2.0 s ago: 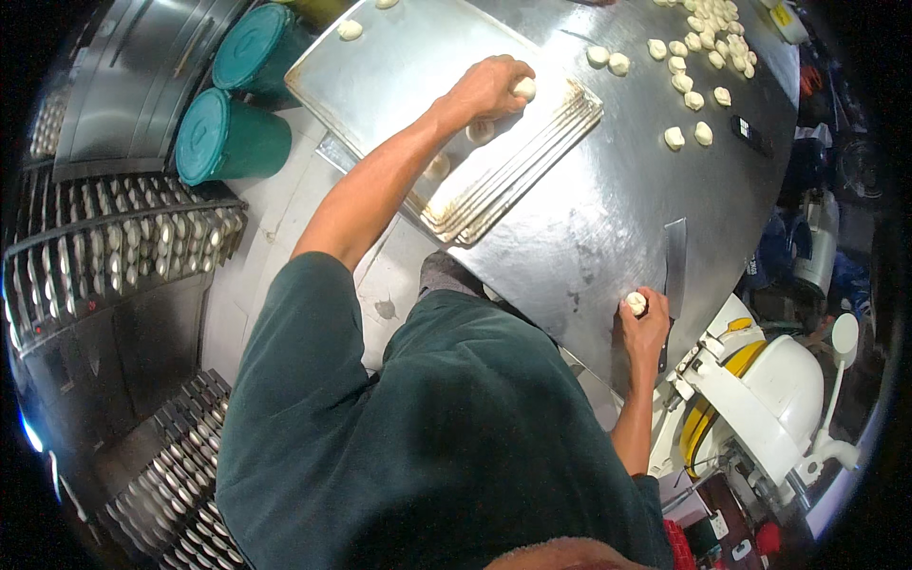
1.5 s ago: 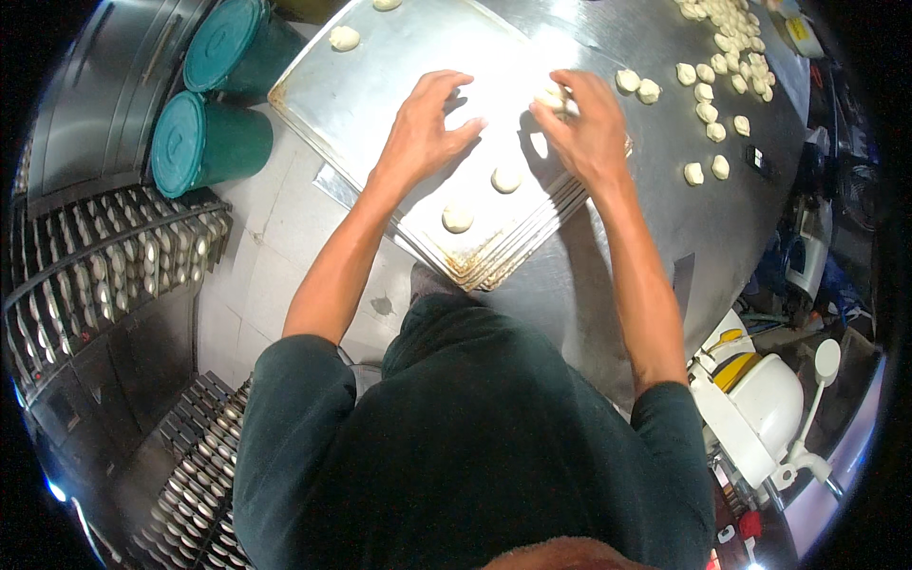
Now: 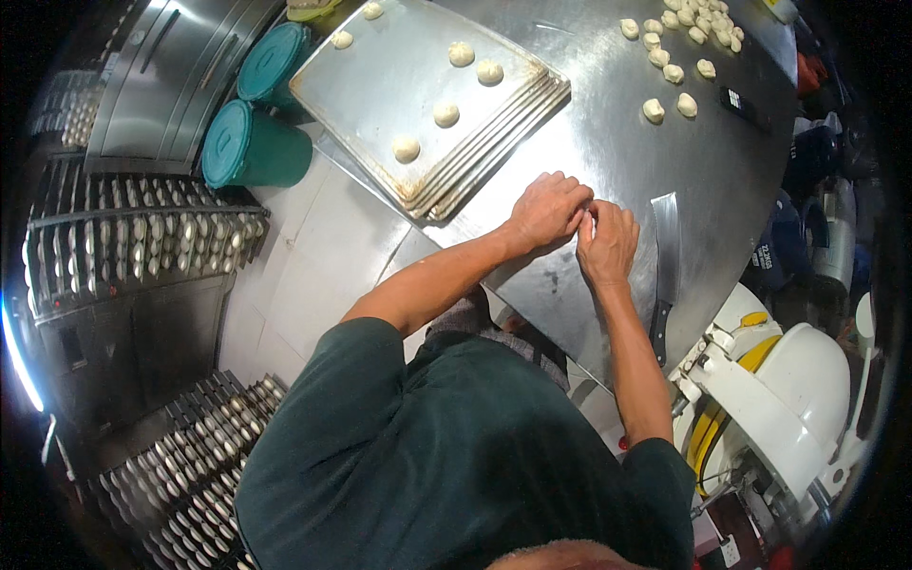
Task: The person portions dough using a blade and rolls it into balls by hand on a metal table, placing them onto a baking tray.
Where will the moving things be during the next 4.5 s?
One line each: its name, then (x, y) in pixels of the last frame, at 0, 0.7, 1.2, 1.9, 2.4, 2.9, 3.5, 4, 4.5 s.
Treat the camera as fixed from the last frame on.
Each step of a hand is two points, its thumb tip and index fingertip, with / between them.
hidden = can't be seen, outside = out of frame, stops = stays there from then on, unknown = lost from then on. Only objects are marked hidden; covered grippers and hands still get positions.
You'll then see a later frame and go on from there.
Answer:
left hand: (581, 212)/(585, 201) (532, 249)/(539, 240) (539, 244)/(547, 233) (536, 225)/(551, 213) (526, 234)/(544, 219) (528, 242)/(544, 226) (532, 232)/(548, 219) (559, 241)/(575, 221) (548, 269)/(562, 224)
right hand: (584, 225)/(590, 219) (579, 297)/(582, 289) (586, 292)/(590, 281) (599, 287)/(603, 275) (601, 300)/(604, 290) (592, 312)/(593, 303) (603, 293)/(607, 286) (599, 293)/(605, 286) (649, 325)/(668, 316)

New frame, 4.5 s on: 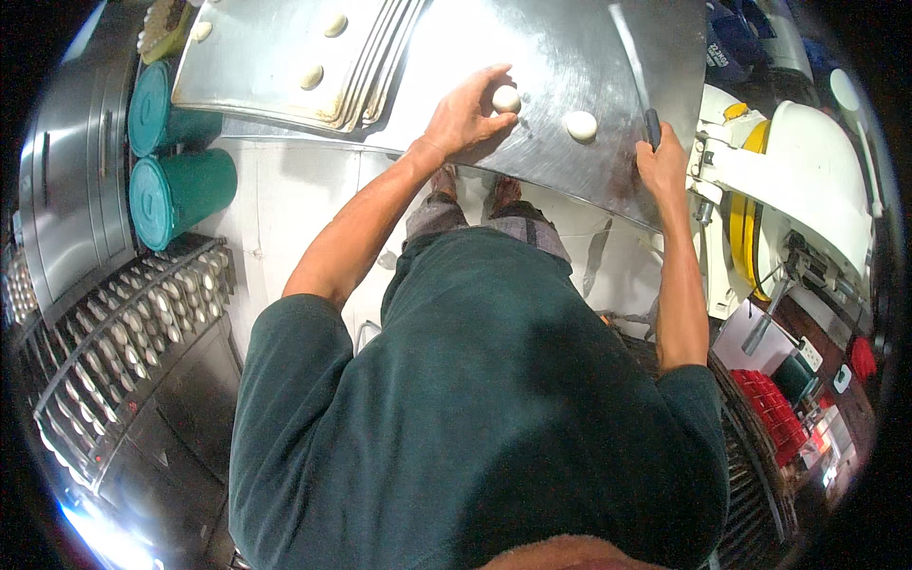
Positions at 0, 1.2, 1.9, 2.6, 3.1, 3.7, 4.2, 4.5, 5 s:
large black-handled knife: (637, 77) (547, 138) (535, 131) (530, 130) (603, 165) (612, 174) (594, 150) (611, 173) (596, 163)
left hand: (511, 119)/(502, 70) (510, 120)/(496, 84) (510, 119)/(493, 87) (512, 128)/(500, 100) (578, 140)/(572, 113) (574, 144)/(568, 105) (573, 146)/(566, 119) (573, 151)/(572, 108) (570, 151)/(565, 123)
right hand: (639, 138)/(652, 124) (571, 205)/(583, 202) (562, 192)/(574, 190) (550, 183)/(562, 182) (614, 228)/(622, 229) (617, 241)/(625, 240) (597, 215)/(606, 214) (609, 245)/(615, 245) (597, 227)/(604, 224)

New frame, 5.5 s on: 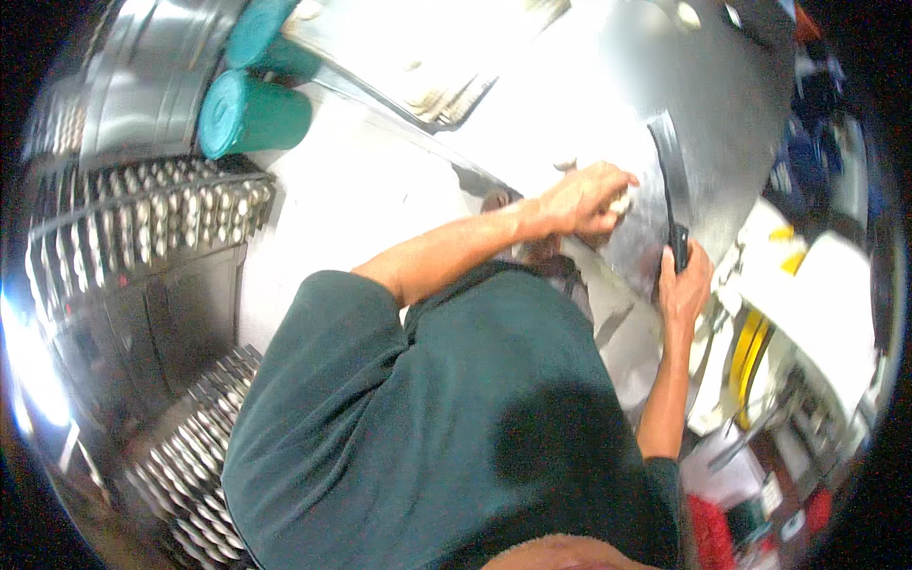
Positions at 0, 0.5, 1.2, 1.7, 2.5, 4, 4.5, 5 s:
large black-handled knife: (673, 188) (672, 140) (672, 140) (685, 150) (727, 138) stops
dough ball: (564, 161) (570, 159) (413, 12) stops
dough ball: (620, 202) (393, 40) stops
dough ball: hidden (661, 19) (661, 19) (661, 19) (633, 157) hidden hidden hidden
left hand: (612, 213)/(634, 183) (402, 48)/(393, 23) (395, 47)/(389, 15) (667, 43)/(670, 7) (636, 170)/(655, 136) (557, 122)/(562, 105) (547, 133)/(553, 125) (555, 141)/(560, 122)
right hand: (668, 251)/(688, 240) (563, 172)/(572, 144) (494, 29)/(514, 4) (682, 206)/(703, 207) (665, 155)/(682, 148) (648, 217)/(651, 207) (639, 231)/(638, 220) (627, 215)/(628, 204)

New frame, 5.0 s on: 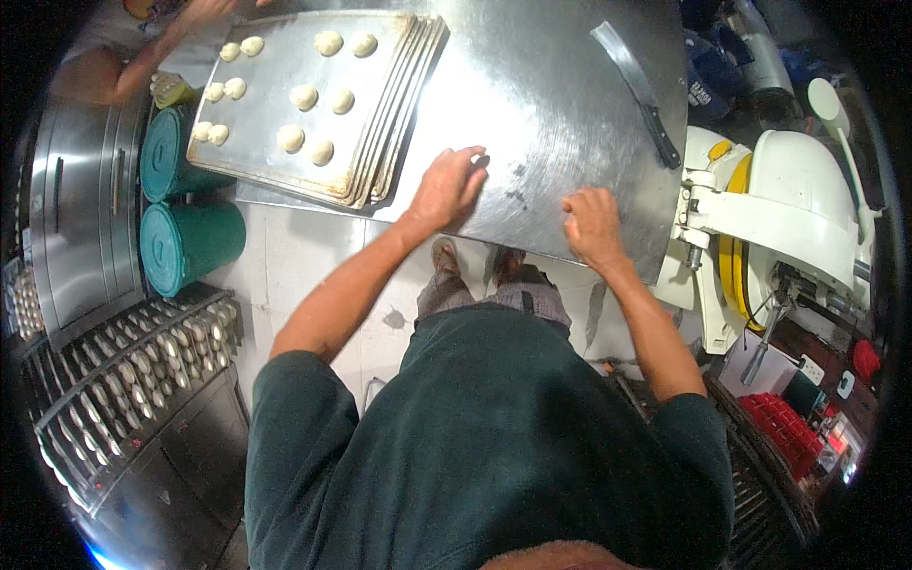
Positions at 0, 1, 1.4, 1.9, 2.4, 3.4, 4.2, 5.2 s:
large black-handled knife: (640, 91) (640, 91) (640, 91) (640, 91) (627, 105) (533, 186) (526, 178) (592, 221)
left hand: (481, 171)/(478, 150) (513, 138)/(512, 120) (508, 118)/(510, 99) (518, 138)/(506, 110) (507, 183)/(495, 143) (511, 178)/(498, 150) (513, 183)/(500, 153) (544, 195)/(535, 158)
right hand: (574, 208)/(571, 197) (560, 157)/(557, 146) (560, 127)/(559, 118) (560, 152)/(565, 136) (621, 157)/(630, 152) (559, 242)/(568, 228) (552, 234)/(561, 226) (603, 266)/(611, 252)

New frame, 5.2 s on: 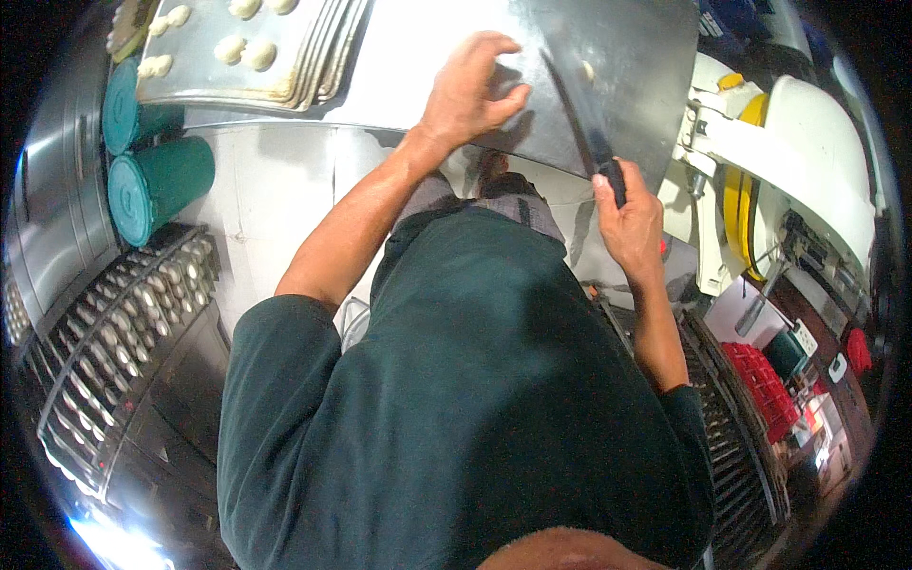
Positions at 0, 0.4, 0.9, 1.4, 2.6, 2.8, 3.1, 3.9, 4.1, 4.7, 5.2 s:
large black-handled knife: (584, 121) (602, 111) (617, 129) (591, 94) (605, 47) (595, 26) (595, 26) (595, 26) (595, 26) outside outside
dough ball: (478, 69) (477, 71) (477, 71) (477, 71) (477, 71) (477, 71) (487, 68) (200, 50) stops
dough ball: (586, 71) (572, 75) (577, 79) (572, 80) (569, 86) (431, 62) (182, 77) (187, 59) (184, 58) (177, 56) (177, 56)
dough ball: hidden hidden hidden hidden hidden outside outside outside outside outside (566, 42)
left hand: (528, 89)/(517, 46) (575, 89)/(567, 60) (573, 95)/(567, 54) (570, 92)/(564, 61) (562, 97)/(566, 58) (444, 73)/(423, 32) (206, 67)/(181, 61) (204, 63)/(190, 35) (223, 21)/outside outside (500, 25)/outside
right hand: (596, 175)/(606, 162) (611, 165)/(620, 155) (620, 194)/(629, 182) (601, 158)/(610, 149) (624, 111)/(636, 83) (535, 90)/(540, 45) (471, 78)/(468, 52) (253, 35)/outside (486, 7)/outside (624, 31)/(648, 25) (572, 39)/(577, 24)

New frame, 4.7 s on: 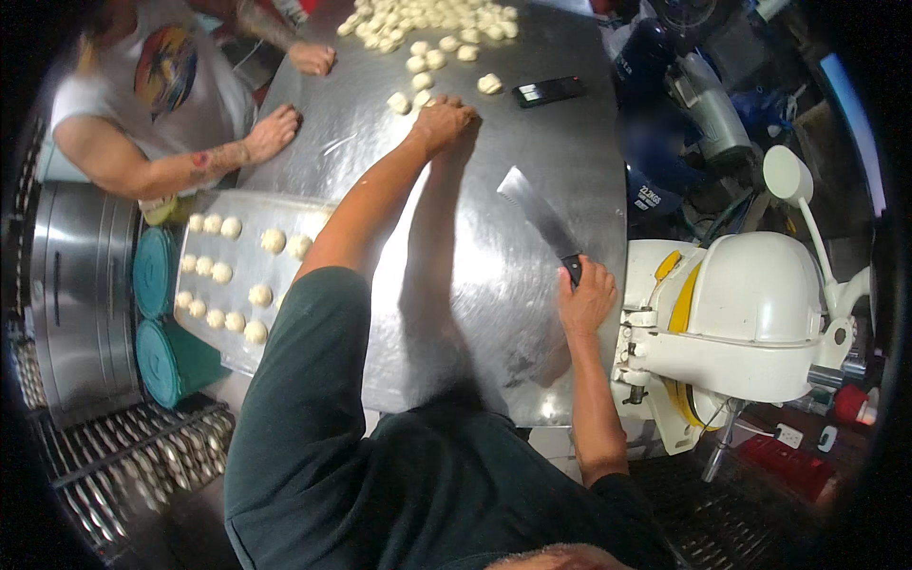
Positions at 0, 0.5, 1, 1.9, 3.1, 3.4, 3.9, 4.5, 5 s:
large black-handled knife: (546, 224) (563, 241) (563, 241) (563, 241) (563, 241) (563, 241) (563, 241) (563, 241) (569, 232)
dough ball: (494, 223) (513, 316) hidden hidden hidden hidden hidden hidden (527, 344)
left hand: (471, 125)/(478, 116) (457, 323)/(459, 285) (446, 336)/(444, 323) (456, 314)/(457, 305) (457, 308)/(460, 292) (424, 334)/(429, 318) (435, 334)/(438, 313) (434, 332)/(435, 310) (460, 344)/(460, 307)
right hand: (566, 277)/(587, 262) (516, 316)/(521, 297) (507, 344)/(509, 335) (522, 318)/(522, 302) (514, 308)/(512, 296) (527, 361)/(523, 351) (520, 354)/(517, 345) (518, 352)/(515, 344) (581, 271)/(594, 242)

